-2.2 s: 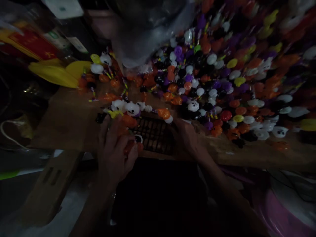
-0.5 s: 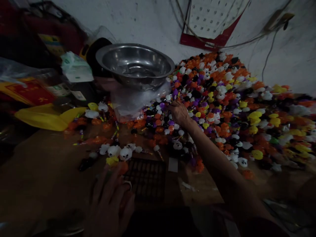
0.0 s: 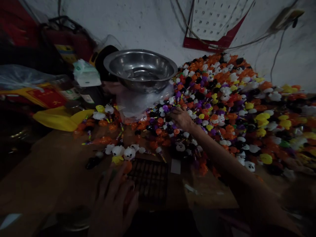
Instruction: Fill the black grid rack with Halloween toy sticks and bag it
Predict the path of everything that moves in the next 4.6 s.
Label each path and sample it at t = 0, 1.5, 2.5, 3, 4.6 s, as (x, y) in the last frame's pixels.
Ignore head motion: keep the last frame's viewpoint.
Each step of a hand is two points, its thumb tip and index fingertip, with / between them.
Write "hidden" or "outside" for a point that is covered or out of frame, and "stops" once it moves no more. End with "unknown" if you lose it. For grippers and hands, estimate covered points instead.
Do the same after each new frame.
white reindeer toy stick with orange collar: hidden hidden (159, 159) (164, 168) (167, 168)
left hand: (132, 189)/(134, 184) (140, 206)/(142, 194) (168, 171)/(161, 165) (171, 177)/(162, 171) (172, 174)/(165, 167)
right hand: (171, 119)/(168, 117) (169, 125)/(176, 129) (173, 179)/(172, 175) (171, 169)/(171, 165) (183, 94)/(184, 93)

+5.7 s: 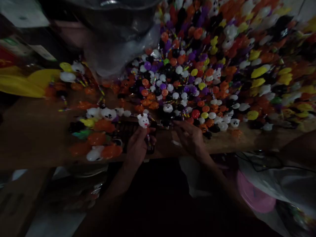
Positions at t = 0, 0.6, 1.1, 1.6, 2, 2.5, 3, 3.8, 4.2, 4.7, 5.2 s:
white reindeer toy stick with orange collar: (144, 122) (144, 124) (147, 126) (150, 124) (146, 129) (165, 174) (84, 224) (112, 179) (111, 183) (92, 197) (61, 138)
white ghost toy stick: hidden hidden hidden hidden hidden hidden (159, 94) (119, 134) (120, 134) (118, 135) (115, 134)
black toy with striped stick: (165, 120) (158, 127) stops
left hand: (148, 128)/(150, 128) (141, 127)/(150, 127) (150, 132)/(153, 130) (155, 132)/(154, 128) (163, 133)/(163, 132) (170, 161)/(176, 160) (95, 170)/(106, 152) (109, 155)/(112, 140) (110, 153)/(109, 137) (97, 153)/(97, 143) (110, 135)/(104, 121)
right hand: (176, 128)/(171, 124) (168, 136)/(165, 132) (167, 134)/(165, 129) (190, 117)/(187, 118) (180, 111)/(176, 106) (173, 102)/(174, 106) (157, 110)/(157, 106) (123, 140)/(124, 140) (123, 140)/(125, 141) (124, 141)/(124, 143) (135, 131)/(126, 127)

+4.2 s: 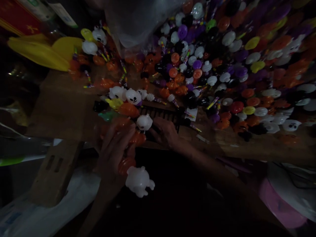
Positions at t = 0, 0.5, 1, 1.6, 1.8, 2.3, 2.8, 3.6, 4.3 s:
white reindeer toy stick with orange collar: (138, 180) (121, 196) (89, 124) (168, 80) (163, 94) (144, 129) (141, 129) (144, 126) (140, 127)
left hand: (134, 143)/(135, 125) (123, 143)/(122, 131) (140, 126)/(132, 107) (144, 142)/(138, 104) (151, 133)/(148, 111) (144, 133)/(147, 124) (142, 136)/(135, 119) (141, 132)/(145, 119) (142, 129)/(143, 117)
right hand: (145, 128)/(146, 129) (146, 129)/(145, 131) (160, 121)/(152, 115) (180, 110)/(172, 107) (182, 104)/(175, 108) (149, 112)/(144, 112) (141, 117)/(137, 119) (142, 117)/(135, 120) (173, 98)/(172, 101)

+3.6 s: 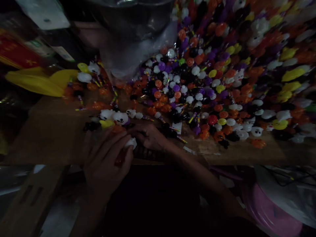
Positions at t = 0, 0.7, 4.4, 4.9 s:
left hand: (128, 149)/(131, 136) (129, 145)/(129, 134) (108, 134)/(109, 118) (108, 130)/(108, 116)
right hand: (130, 134)/(123, 138) (158, 114)/(157, 117) (172, 120)/(168, 120) (153, 115)/(151, 114)

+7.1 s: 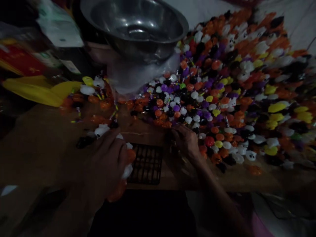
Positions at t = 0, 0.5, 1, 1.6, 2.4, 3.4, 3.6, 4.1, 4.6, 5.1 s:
black toy stick with purple collar: hidden hidden hidden hidden (148, 129) (147, 135) (152, 135) (152, 141) (157, 143) (146, 148)
right hand: (172, 129)/(167, 131) (150, 93)/(149, 92) (162, 99)/(161, 93) (151, 109)/(151, 103) (158, 139)/(153, 134) (158, 137)/(156, 138) (160, 138)/(157, 139) (157, 145)/(152, 143) (136, 143)/(133, 144) (129, 146)/(127, 144)

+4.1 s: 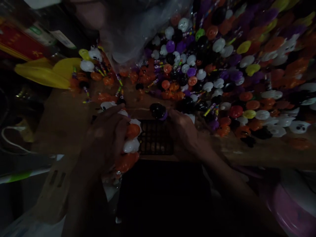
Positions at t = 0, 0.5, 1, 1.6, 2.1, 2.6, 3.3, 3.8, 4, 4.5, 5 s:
black toy stick with purple collar: (159, 111) (158, 103) (141, 112) (106, 110) (137, 114) hidden hidden hidden hidden hidden hidden
orange pumpkin toy stick with white collar: hidden hidden hidden hidden hidden hidden hidden hidden (214, 113) (196, 109) (154, 135)
black toy stick with white collar: hidden hidden hidden hidden hidden hidden hidden hidden hidden (312, 83) (296, 102)
left hand: (124, 120)/(131, 123) (123, 121)/(129, 123) (123, 120)/(131, 111) (115, 120)/(123, 104) unknown
right hand: (170, 121)/(164, 119) (147, 120)/(144, 121) (142, 123)/(140, 122) (142, 122)/(138, 122) unknown

